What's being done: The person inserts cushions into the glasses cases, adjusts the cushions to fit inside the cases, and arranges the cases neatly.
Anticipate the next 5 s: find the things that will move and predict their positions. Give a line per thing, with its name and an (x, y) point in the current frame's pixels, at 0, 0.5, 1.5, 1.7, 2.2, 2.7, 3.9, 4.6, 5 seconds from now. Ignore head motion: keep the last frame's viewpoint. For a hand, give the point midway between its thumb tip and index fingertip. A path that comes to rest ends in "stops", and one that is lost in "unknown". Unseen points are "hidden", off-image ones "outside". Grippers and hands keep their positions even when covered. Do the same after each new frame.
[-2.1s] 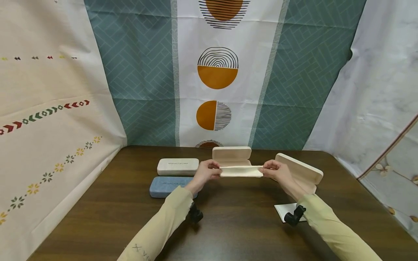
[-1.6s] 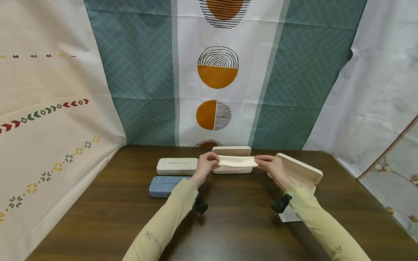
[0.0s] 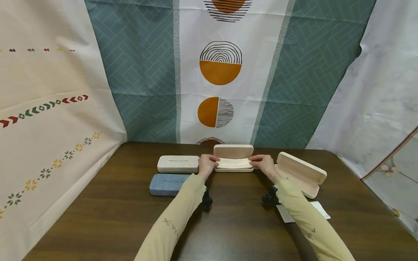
left hand: (217, 163) (216, 163) (215, 144) (215, 145) (215, 147) (215, 148) (216, 153) (216, 156) (216, 157)
right hand: (248, 161) (248, 161) (250, 145) (250, 145) (250, 147) (250, 149) (250, 154) stops

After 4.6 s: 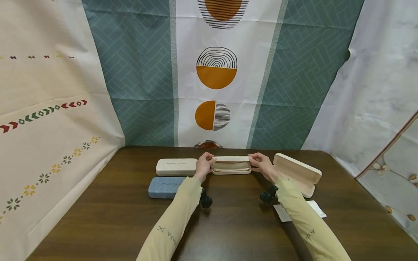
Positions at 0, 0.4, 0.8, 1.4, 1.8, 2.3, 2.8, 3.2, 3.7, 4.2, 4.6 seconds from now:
left hand: (214, 158) (214, 159) (213, 159) (214, 160) (214, 163) (214, 164) (214, 165) (214, 163) (232, 159) (261, 187) (273, 201)
right hand: (248, 157) (248, 158) (248, 159) (248, 160) (248, 163) (247, 163) (247, 164) (249, 163) (260, 165) (290, 190) (305, 202)

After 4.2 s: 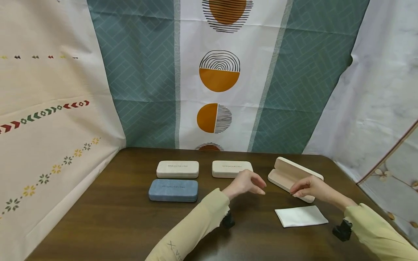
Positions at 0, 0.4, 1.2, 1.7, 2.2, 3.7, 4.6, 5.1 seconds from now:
white cloth cushion: (301, 216) (301, 216) (302, 215) (303, 215) (304, 216) (278, 188) (291, 181) (294, 181)
left hand: (263, 191) (275, 206) (279, 213) (279, 213) (278, 215) (257, 182) (270, 178) (271, 174)
right hand: (292, 194) (308, 206) (313, 209) (316, 212) (316, 213) (294, 190) (307, 188) (310, 189)

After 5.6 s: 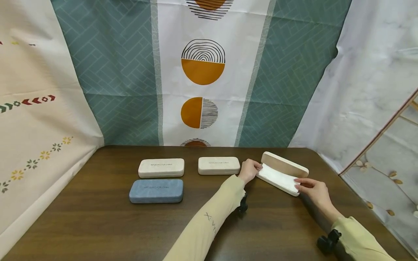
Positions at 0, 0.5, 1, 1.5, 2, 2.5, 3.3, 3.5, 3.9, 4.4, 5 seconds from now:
off-white glasses case: (283, 172) (282, 173) (282, 174) (278, 175) (277, 175) (276, 174) (277, 175) (276, 175) (277, 177) stops
left hand: (258, 170) (258, 170) (258, 175) (257, 181) (254, 170) (257, 157) (258, 160) (258, 161) (259, 164) (259, 168) (259, 170)
right hand: (294, 183) (304, 181) (303, 178) (299, 176) (299, 169) (296, 161) (296, 164) (296, 164) (297, 167) (296, 171) (295, 174)

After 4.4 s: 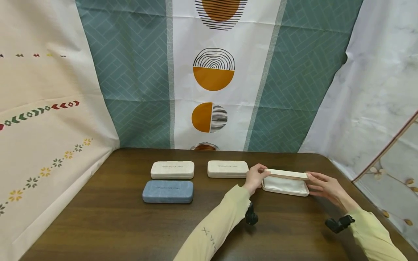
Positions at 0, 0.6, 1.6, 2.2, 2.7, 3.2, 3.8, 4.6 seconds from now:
off-white glasses case: (286, 182) (286, 183) (286, 183) (287, 183) (286, 183) (286, 184) (286, 184) (281, 189)
left hand: (268, 171) (268, 173) (268, 175) (268, 176) (268, 176) (268, 181) (267, 180) (261, 187)
right hand: (306, 175) (305, 178) (305, 182) (306, 182) (306, 182) (305, 185) (306, 183) (301, 188)

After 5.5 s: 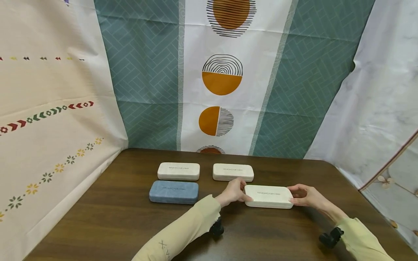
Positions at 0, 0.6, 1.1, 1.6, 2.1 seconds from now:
off-white glasses case: (269, 196) (258, 197) (246, 195) (238, 195) (236, 195)
left hand: (248, 194) (236, 193) (225, 193) (216, 192) (214, 192)
right hand: (288, 196) (276, 196) (266, 195) (257, 195) (256, 194)

